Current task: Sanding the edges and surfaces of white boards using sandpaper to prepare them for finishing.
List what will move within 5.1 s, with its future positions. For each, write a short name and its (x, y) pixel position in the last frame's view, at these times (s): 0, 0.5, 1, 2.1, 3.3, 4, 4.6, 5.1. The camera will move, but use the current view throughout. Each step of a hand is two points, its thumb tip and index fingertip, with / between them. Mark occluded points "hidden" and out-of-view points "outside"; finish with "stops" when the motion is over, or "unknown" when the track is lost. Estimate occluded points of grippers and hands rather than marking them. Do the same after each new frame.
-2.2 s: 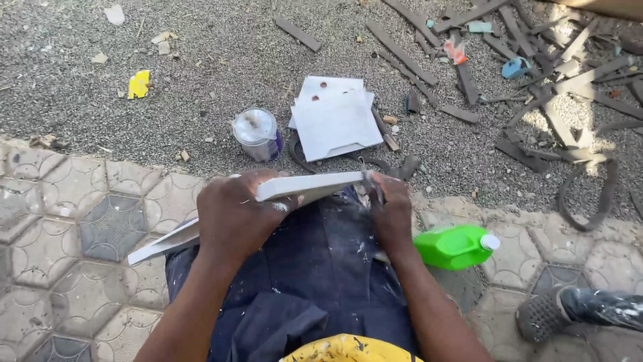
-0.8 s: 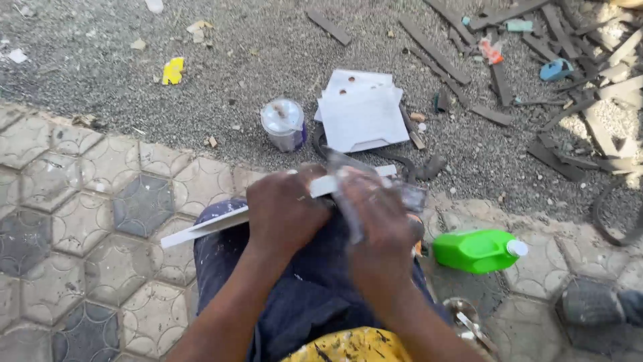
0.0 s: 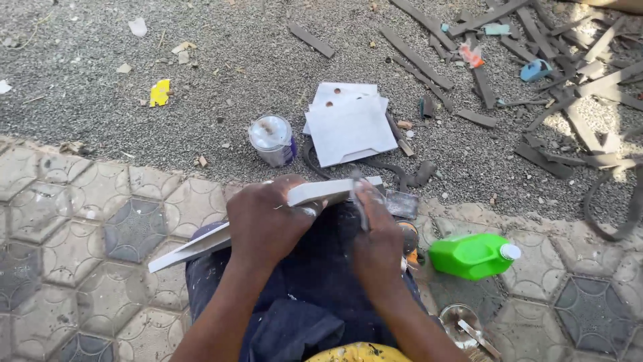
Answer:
white board with two holes: (289, 208) (283, 211) (302, 197) (241, 237) (245, 245) (245, 225) (240, 235) (241, 239)
dark sandpaper sheet: (360, 199) (373, 189) (410, 178) (258, 241) (297, 226) (346, 179) (291, 215) (301, 217)
left hand: (315, 197)/(307, 191) (306, 201)/(302, 188) (291, 195)/(280, 171) (271, 211)/(273, 210) (267, 217)/(266, 214) (261, 205)/(248, 191) (271, 213)/(264, 205) (272, 219)/(258, 203)
right hand: (344, 209)/(355, 186) (364, 198)/(373, 174) (409, 172)/(407, 158) (258, 257)/(233, 232) (287, 232)/(278, 200) (334, 182)/(339, 170) (291, 212)/(274, 198) (286, 223)/(286, 205)

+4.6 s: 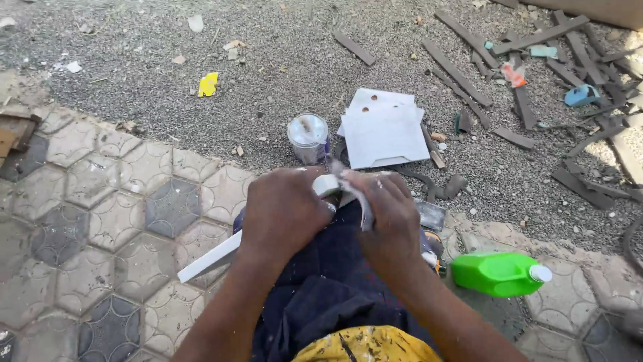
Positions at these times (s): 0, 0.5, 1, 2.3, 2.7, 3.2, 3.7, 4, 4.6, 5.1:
white board with two holes: (296, 211) (298, 215) (303, 196) (313, 185) (315, 183) (318, 182) (310, 193) (335, 206) (344, 243) (344, 238)
dark sandpaper sheet: (354, 193) (358, 199) (347, 214) (389, 178) (371, 178) (397, 179) (377, 170) (434, 168) (396, 255) (409, 221)
left hand: (326, 195)/(320, 188) (327, 200)/(315, 185) (329, 189)/(307, 169) (317, 177)/(306, 155) (314, 174)/(296, 161) (313, 171)/(293, 155) (321, 176)/(306, 161) (330, 254)/(364, 234) (314, 210)/(300, 184) (309, 205)/(298, 186)
right hand: (354, 191)/(341, 177) (344, 203)/(345, 187) (350, 217)/(336, 198) (397, 186)/(386, 169) (380, 192)/(368, 170) (399, 179)/(393, 175) (389, 181)/(374, 166) (433, 171)/(424, 150) (375, 253)/(384, 223) (382, 208)/(404, 189)

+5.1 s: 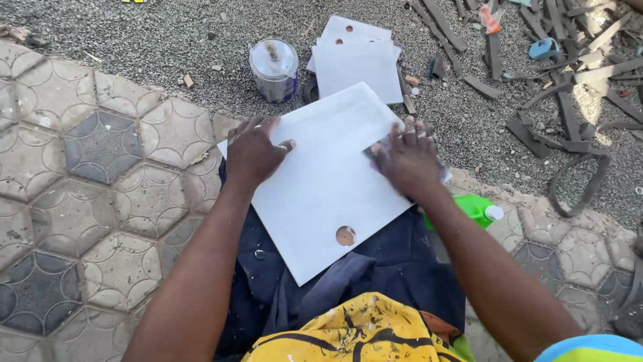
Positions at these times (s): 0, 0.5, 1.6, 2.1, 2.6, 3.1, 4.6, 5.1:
white board with two holes: (330, 179) (335, 176) (327, 180) (332, 175) (329, 175) (334, 177) (330, 201) (324, 197)
dark sandpaper sheet: (400, 161) (343, 222) (357, 179) (347, 202) (373, 162) (346, 175) (345, 156) (415, 119)
left hand: (291, 141)/(277, 119) (296, 138)/(279, 118) (257, 109)/(252, 132) (277, 112)/(256, 124) (271, 117)/(252, 123) (269, 103)/(262, 126) (248, 93)/(267, 114) (230, 99)/(247, 107)
right hand: (374, 146)/(395, 127) (356, 200)/(357, 195) (354, 163)/(362, 157) (347, 188)/(358, 175) (371, 183)/(371, 167) (312, 183)/(310, 171) (301, 158)/(311, 146) (388, 109)/(386, 111)

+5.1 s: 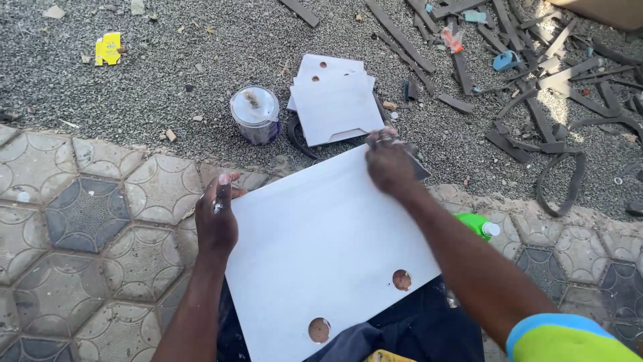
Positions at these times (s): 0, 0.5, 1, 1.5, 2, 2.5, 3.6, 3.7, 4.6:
white board with two holes: (327, 256) (332, 258) (344, 260) (335, 250) (335, 244) (334, 244) (341, 243) (337, 240) (325, 251)
dark sandpaper sheet: (404, 163) (391, 168) (272, 236) (368, 164) (270, 203) (276, 244) (251, 243) (259, 314) (307, 259)
left hand: (221, 176)/(238, 175) (182, 158)/(227, 168) (155, 164)/(225, 172) (311, 275)/(268, 251) (312, 324)/(257, 265) (209, 232)/(201, 215) (240, 152)/(244, 155) (263, 171)/(252, 154) (214, 166)/(258, 176)
right hand: (377, 156)/(375, 157) (349, 174)/(362, 152) (237, 269)/(232, 253) (328, 164)/(336, 141) (247, 214)/(231, 195) (249, 291)/(233, 260) (201, 279)/(192, 245) outside/(201, 338) (260, 293)/(255, 261)

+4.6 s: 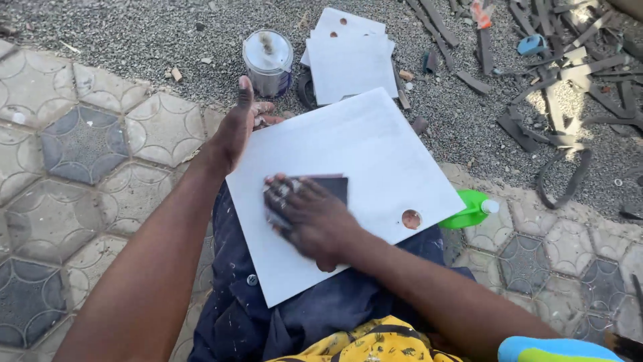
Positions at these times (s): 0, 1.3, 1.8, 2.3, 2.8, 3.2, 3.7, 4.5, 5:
white board with two holes: (337, 191) (330, 204) (323, 196) (345, 182) (341, 176) (339, 173) (332, 176) (350, 99) (353, 114)
dark sandpaper sheet: (316, 199) (405, 100) (394, 110) (274, 232) (345, 209) (500, 122) (490, 174) (491, 135) (428, 126)
left hand: (239, 75)/(276, 107) (296, 109)/(281, 117) (113, 50)/(149, 46) (244, 90)/(265, 116) (293, 154)/(267, 131) (357, 226)/(332, 182) (361, 258)/(345, 204) (366, 82)/(373, 75) (392, 170)/(324, 143)
right hand: (268, 225)/(264, 197) (352, 100)/(361, 81) (347, 108)/(346, 106) (226, 285)/(217, 240) (350, 218)/(360, 190) (490, 150)/(511, 86) (498, 171)/(498, 167) (480, 159)/(491, 121) (385, 123)/(387, 91)

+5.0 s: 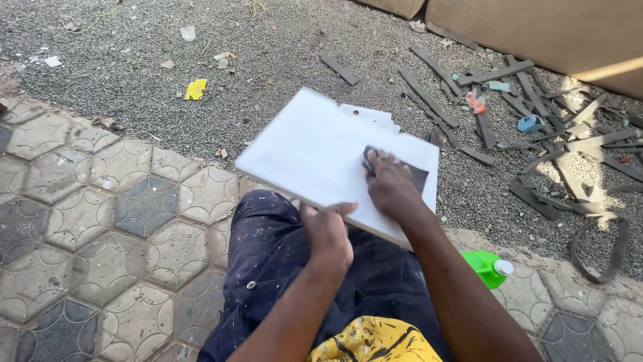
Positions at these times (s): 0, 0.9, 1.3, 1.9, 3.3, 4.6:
white board with two holes: (342, 166) (348, 221) (344, 217) (327, 207) (329, 249) (334, 258)
dark sandpaper sheet: (404, 175) (382, 207) (410, 207) (420, 201) (371, 247) (377, 178)
left hand: (359, 196)/(314, 182) (305, 190)/(278, 183) (302, 178)/(281, 175) (332, 258)/(352, 227) (302, 216)/(289, 204) (219, 175)/(242, 166)
right hand: (367, 172)/(369, 150) (369, 226)/(366, 198) (375, 213)/(380, 196) (387, 198)/(395, 185) (320, 263)/(323, 237) (345, 179)/(346, 176)

